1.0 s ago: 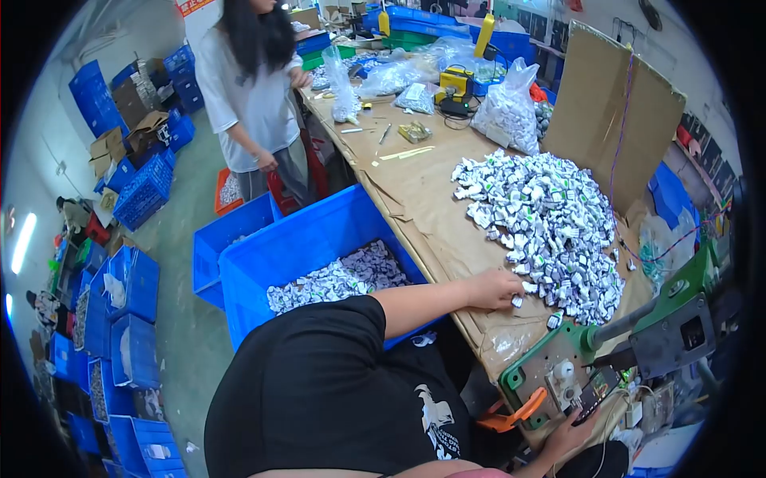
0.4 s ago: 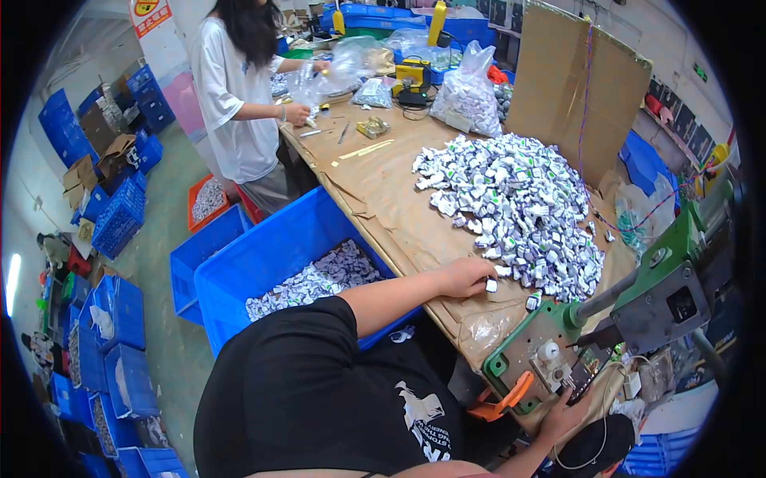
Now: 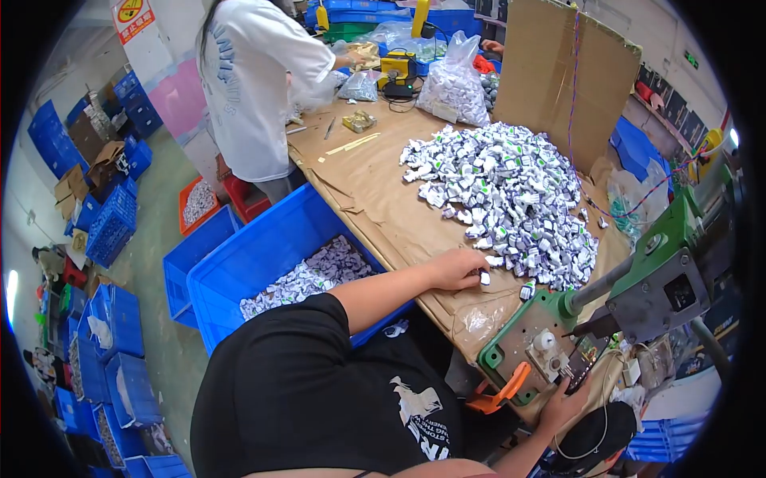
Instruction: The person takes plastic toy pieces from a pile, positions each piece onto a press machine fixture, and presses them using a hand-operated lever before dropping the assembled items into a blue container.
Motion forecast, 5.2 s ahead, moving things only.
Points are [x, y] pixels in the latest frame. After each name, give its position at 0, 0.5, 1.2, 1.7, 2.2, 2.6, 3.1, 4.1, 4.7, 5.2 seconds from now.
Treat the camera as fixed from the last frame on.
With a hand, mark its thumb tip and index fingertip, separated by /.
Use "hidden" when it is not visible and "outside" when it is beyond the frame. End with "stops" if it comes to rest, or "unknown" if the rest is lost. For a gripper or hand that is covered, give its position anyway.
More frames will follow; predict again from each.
white and purple toy piece: [485, 277] [485, 279] [486, 280] [481, 278] [517, 296] [554, 332] [558, 340] [528, 336] hidden hidden
white and purple toy piece: [494, 261] [494, 261] [494, 261] [494, 261] [494, 261] [494, 261] [494, 261] [494, 261] [494, 261] [489, 288]
left hand: [476, 280]/[484, 271] [478, 281]/[484, 272] [478, 280]/[484, 271] [481, 285]/[477, 274] [520, 303]/[517, 297] [557, 336]/[552, 335] [556, 342]/[549, 333] [521, 339]/[521, 332] [491, 274]/[492, 264] [491, 290]/[489, 282]

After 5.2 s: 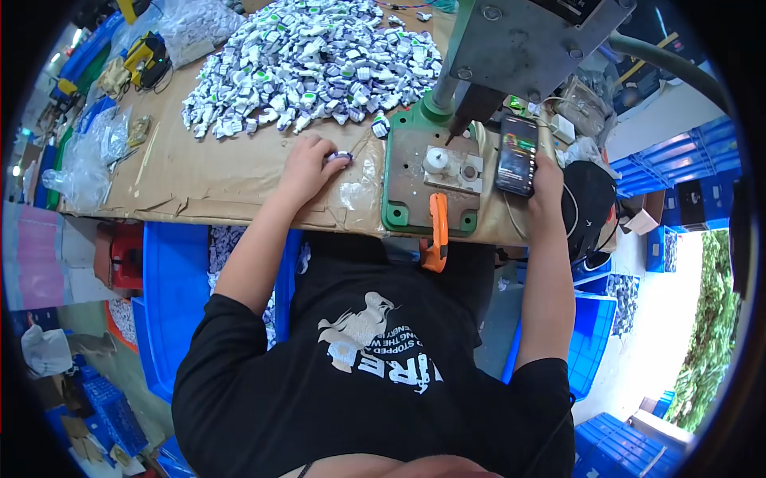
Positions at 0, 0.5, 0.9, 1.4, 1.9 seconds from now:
white and purple toy piece: [339, 157] [443, 147] [449, 152] [449, 154] [443, 155]
metal press lever: [680, 67] [680, 67] [679, 72] [675, 119] [687, 158]
left hand: [341, 156]/[333, 151] [439, 144]/[437, 149] [445, 154]/[431, 153] [443, 157]/[432, 152] [450, 163]/[436, 152]
right hand: [536, 153]/[527, 154] [700, 147]/[694, 109] unknown

